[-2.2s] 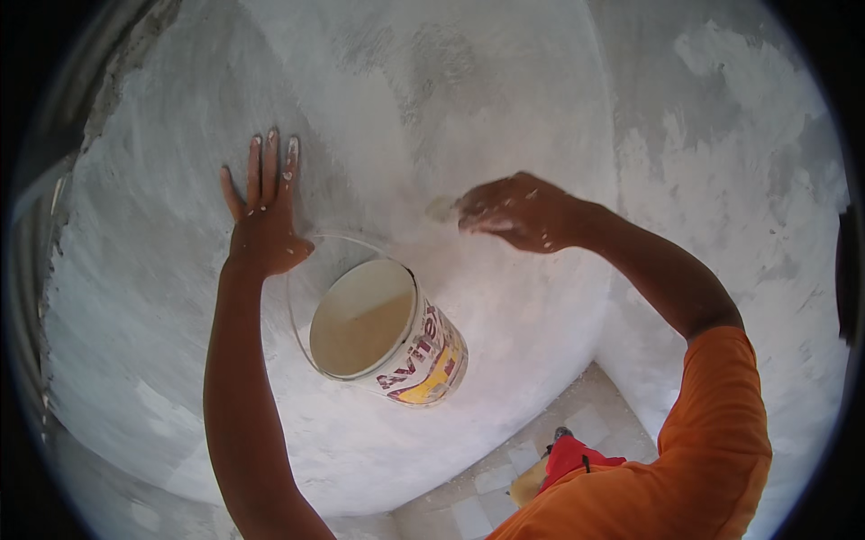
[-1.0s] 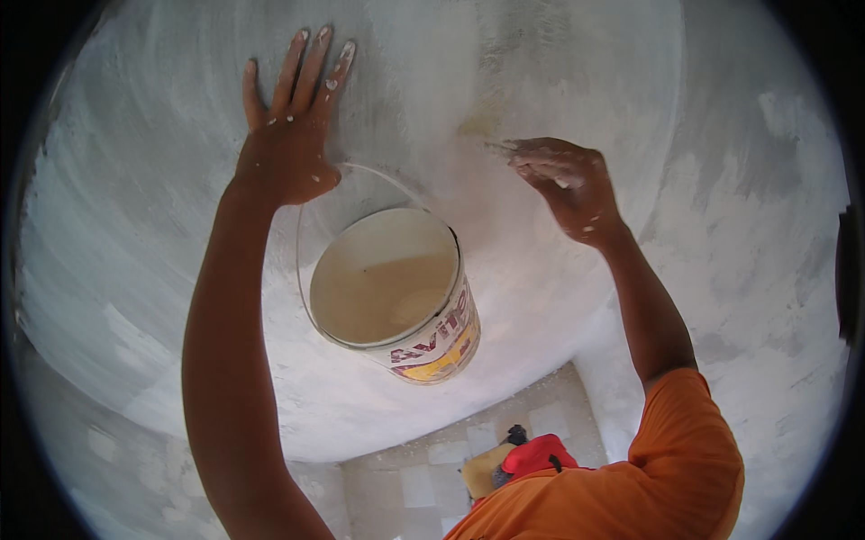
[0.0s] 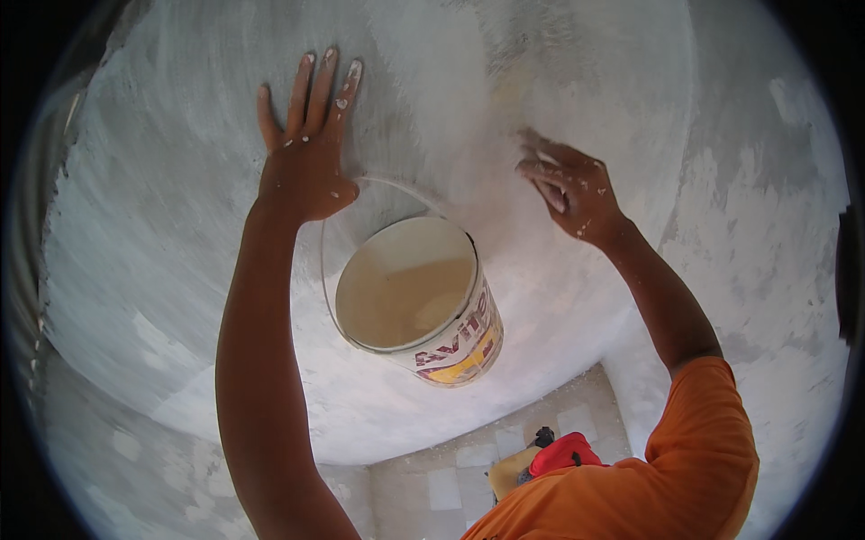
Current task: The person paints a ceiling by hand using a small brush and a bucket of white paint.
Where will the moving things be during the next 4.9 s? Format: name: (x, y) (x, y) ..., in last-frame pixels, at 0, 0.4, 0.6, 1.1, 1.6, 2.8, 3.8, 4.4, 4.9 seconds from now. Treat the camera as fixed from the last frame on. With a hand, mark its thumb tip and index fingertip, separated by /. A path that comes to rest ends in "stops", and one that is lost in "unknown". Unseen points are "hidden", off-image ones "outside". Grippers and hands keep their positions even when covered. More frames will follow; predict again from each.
white Avitex paint bucket: (419, 301) (422, 299) (422, 299) (421, 299) (421, 299) (430, 302) (413, 412) (435, 452) (448, 442)
small paint brush: (524, 138) (550, 117) (518, 188) (524, 173) (528, 175) (499, 158) (488, 281) (461, 408) (476, 387)
right hand: (540, 167)/(525, 159) (572, 155)/(560, 141) (543, 214)/(530, 200) (542, 205)/(526, 194) (543, 192)/(530, 178) (530, 181)/(507, 175) (505, 256)/(502, 258) (457, 419)/(458, 413) (476, 400)/(469, 401)

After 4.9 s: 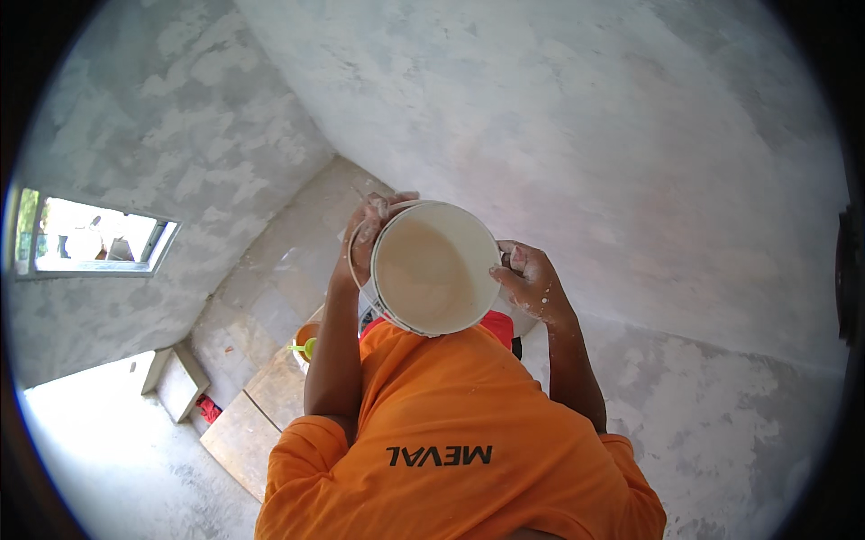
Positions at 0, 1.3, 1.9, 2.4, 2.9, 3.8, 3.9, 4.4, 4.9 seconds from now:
white Avitex paint bucket: (430, 267) (468, 288) (470, 297) (476, 291) (475, 287) (657, 306) (673, 309) (726, 290) (715, 153)
small paint brush: (508, 255) (448, 279) (453, 275) (513, 279) (517, 278) (729, 381) (739, 400) hidden hidden
left hand: (368, 201)/(399, 210) (441, 228)/(457, 226) (453, 232)/(470, 235) (456, 230)/(467, 232) (453, 266)/(464, 238) (696, 235)/(729, 231) (716, 229)/(752, 225) (802, 201)/(822, 198) unknown
right hand: (495, 267)/(486, 255) (458, 299)/(445, 288) (460, 290)/(454, 279) (542, 290)/(536, 282) (557, 279)/(551, 285) (721, 431)/(731, 415) (724, 451)/(736, 435) unknown

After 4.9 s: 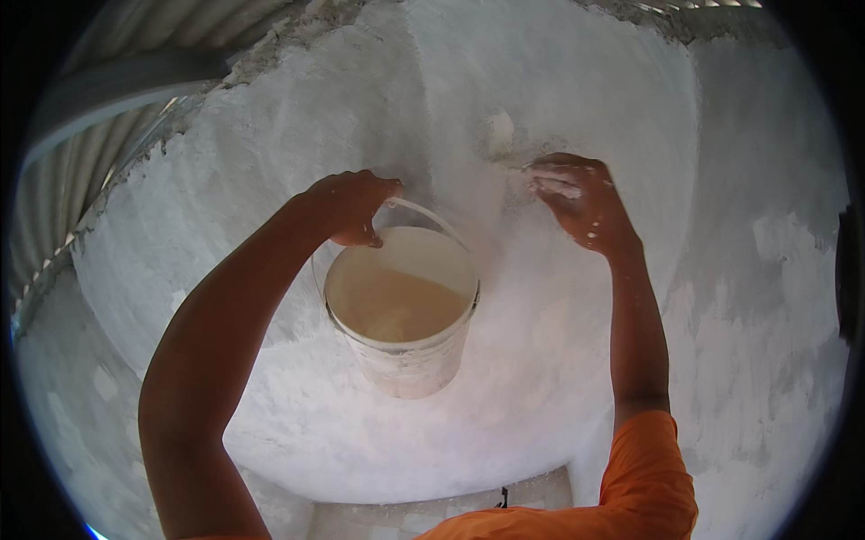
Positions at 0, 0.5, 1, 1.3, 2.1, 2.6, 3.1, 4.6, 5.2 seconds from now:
white Avitex paint bucket: (401, 308) (411, 312) (401, 323) (405, 323) (400, 324) (398, 323) (396, 314) (390, 318) (389, 320)
small paint brush: (524, 171) (527, 184) (522, 168) (526, 143) (514, 213) (509, 240) (532, 235) (518, 154) (503, 262)
left hand: (373, 244)/(390, 194) (394, 234)/(400, 195) (398, 213)/(405, 189) (396, 212)/(398, 193) (397, 211)/(396, 189) (399, 206)/(396, 187) stops
right hand: (540, 180)/(535, 164) (542, 197)/(534, 180) (550, 167)/(544, 151) (536, 168)/(521, 154) (532, 213)/(526, 204) (539, 253)/(528, 241) (535, 265)/(527, 251) (533, 177)/(529, 165) (526, 277)/(518, 268)

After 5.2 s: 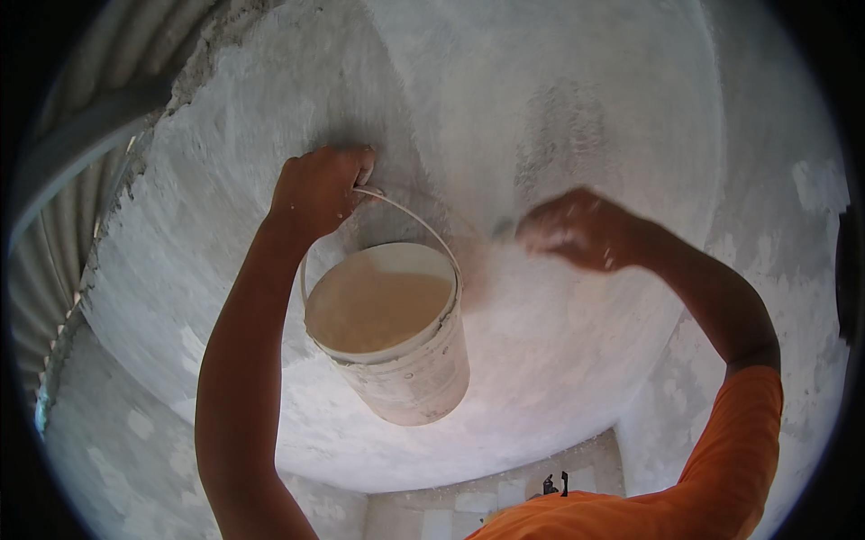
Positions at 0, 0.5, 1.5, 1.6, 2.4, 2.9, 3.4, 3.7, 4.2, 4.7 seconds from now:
white Avitex paint bucket: (389, 332) (404, 329) stops
small paint brush: (507, 235) (550, 291) (550, 133) (577, 68) (582, 133) (559, 138) (574, 135) (526, 232) (530, 225) (520, 179)
left hand: (368, 192)/(350, 181) (385, 188)/(355, 101) (386, 197)/(358, 107) (391, 193)/(363, 103) (390, 188)/(359, 102) (388, 190)/(352, 104) unknown
right hand: (538, 246)/(526, 237) (574, 314)/(558, 311) (580, 133)/(573, 123) (598, 95)/(586, 80) (576, 161)/(564, 144) (579, 147)/(568, 140) (594, 152)/(588, 140) (543, 251)/(534, 240) (548, 246)/(541, 237) (529, 243)/(515, 227)

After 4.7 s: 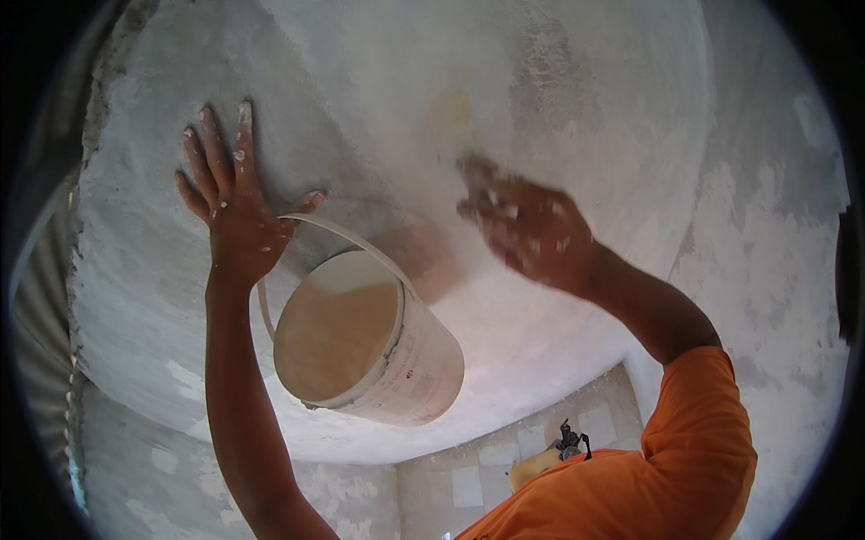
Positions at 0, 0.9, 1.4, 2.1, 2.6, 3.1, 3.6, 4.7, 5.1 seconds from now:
white Avitex paint bucket: (365, 343) (363, 348) (372, 346) (383, 343) (419, 373) (456, 409) (525, 439) (528, 439) (516, 429)
small paint brush: (465, 146) (450, 205) outside (516, 258) (545, 167) (577, 349) (560, 408) (575, 400) (598, 400)
right hand: (490, 220)/(468, 207) (484, 278)/(459, 270) outside (547, 266)/(530, 262) (558, 204)/(547, 196) (610, 342)/(602, 334) (568, 396)/(577, 391) (562, 405)/(560, 392) (599, 396)/(593, 375)

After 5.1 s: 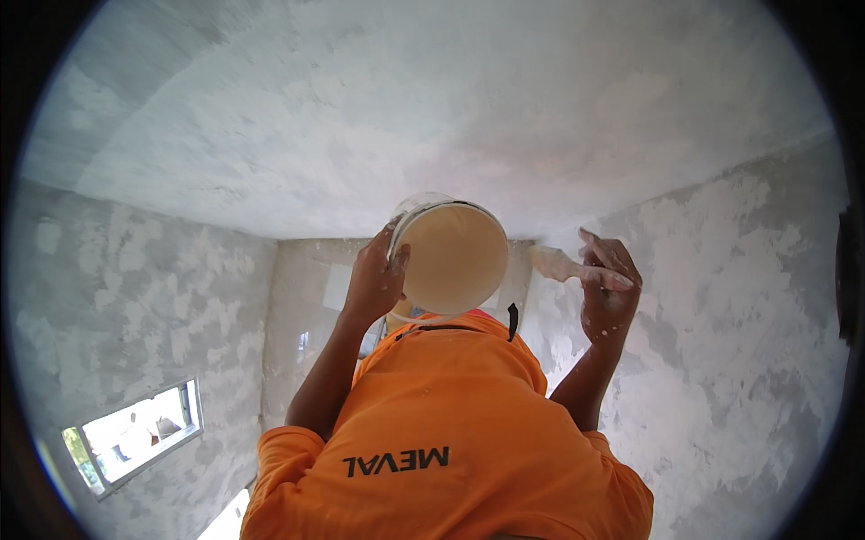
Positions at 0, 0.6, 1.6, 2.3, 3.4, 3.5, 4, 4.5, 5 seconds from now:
white Avitex paint bucket: (450, 255) (453, 234) (461, 237) (538, 175) (599, 118) (593, 119) (577, 117) (607, 116) (591, 114)
small paint brush: (574, 270) (470, 236) (484, 233) (684, 129) hidden (742, 34) (746, 37) (728, 69) (742, 61)
left hand: (407, 246)/(403, 221) (408, 238)/(405, 206) (412, 237)/(408, 201) (470, 122)/(489, 83) (501, 60)/(519, 20) (501, 60)/(515, 21) (493, 66)/(496, 29) (507, 53)/(520, 13) (500, 59)/(517, 23)
right hand: (578, 265)/(580, 237) (471, 249)/(464, 229) (500, 248)/(498, 231) (706, 190)/(701, 164) unknown

